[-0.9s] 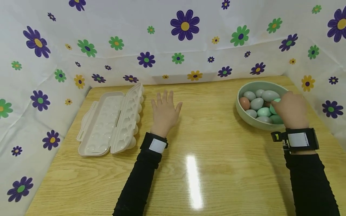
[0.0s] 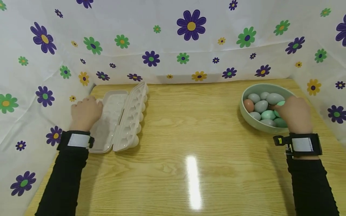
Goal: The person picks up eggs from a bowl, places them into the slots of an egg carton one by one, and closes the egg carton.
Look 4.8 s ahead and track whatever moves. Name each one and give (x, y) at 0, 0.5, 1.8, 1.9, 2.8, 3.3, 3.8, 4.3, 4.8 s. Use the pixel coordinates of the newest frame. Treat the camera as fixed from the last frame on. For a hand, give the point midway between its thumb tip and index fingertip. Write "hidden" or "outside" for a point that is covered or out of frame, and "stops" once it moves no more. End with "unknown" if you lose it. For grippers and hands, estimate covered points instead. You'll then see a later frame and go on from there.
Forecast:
white plastic egg carton: (117, 120) (118, 120) (155, 120) (159, 120) (190, 126) stops
mint green egg: (281, 108) (281, 107) (281, 107) (281, 107) (279, 107) (279, 107) (277, 104) (268, 98) (254, 91)
left hand: (98, 102) (89, 118) (122, 108) (127, 107) (159, 110) (160, 112) stops
right hand: (265, 111) (265, 109) (266, 106) (266, 106) (266, 106) (266, 106) (264, 106) (256, 100) (243, 93)

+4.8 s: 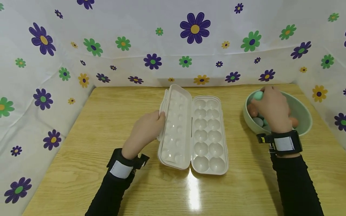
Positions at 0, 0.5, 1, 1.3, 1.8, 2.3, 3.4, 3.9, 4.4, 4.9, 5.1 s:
mint green egg: (259, 96) (238, 91) (219, 90) (213, 93) (209, 97) (201, 104) stops
right hand: (247, 98) (228, 92) (209, 90) (204, 94) (200, 97) (193, 104) (196, 104) (196, 104) (199, 105) (223, 100) (238, 98)

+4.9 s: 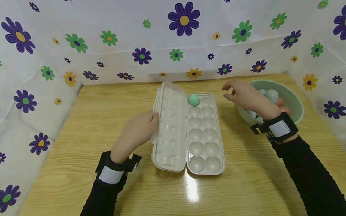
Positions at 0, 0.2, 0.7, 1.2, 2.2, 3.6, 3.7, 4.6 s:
gray egg: (272, 96) (272, 96) (270, 96) (270, 98) (268, 96) (227, 90) (224, 91) (211, 91)
right hand: (215, 94) (231, 92) (259, 96) (256, 99) (254, 96) (216, 92) (214, 92) (202, 93)

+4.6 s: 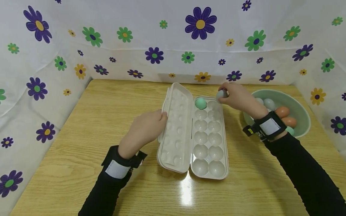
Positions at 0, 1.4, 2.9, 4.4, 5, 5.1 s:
gray egg: (221, 95) (212, 104) stops
right hand: (211, 96) (203, 102) (219, 103) (268, 108) (265, 112) (265, 113)

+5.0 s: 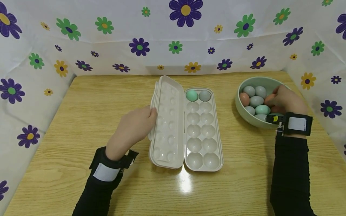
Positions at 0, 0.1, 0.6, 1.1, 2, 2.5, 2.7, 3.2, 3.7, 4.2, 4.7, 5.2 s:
brown egg: (271, 100) (270, 99) (272, 98) (275, 92) (259, 83) (249, 82) (242, 83) (225, 86) (207, 92) (201, 94) (197, 97) (196, 98)
right hand: (256, 102) (256, 102) (257, 101) (262, 92) (247, 83) (236, 82) (230, 83) (214, 87) (198, 92) (192, 95) (188, 97) (186, 99)

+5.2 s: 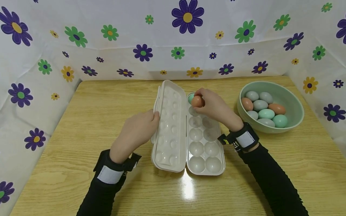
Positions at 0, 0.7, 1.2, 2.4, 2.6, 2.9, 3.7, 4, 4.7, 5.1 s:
brown egg: (198, 102) (196, 104) (194, 108) stops
right hand: (189, 103) (187, 105) (186, 108) (186, 108) (187, 108) (189, 108) (203, 104) (211, 103) (247, 95) (261, 99)

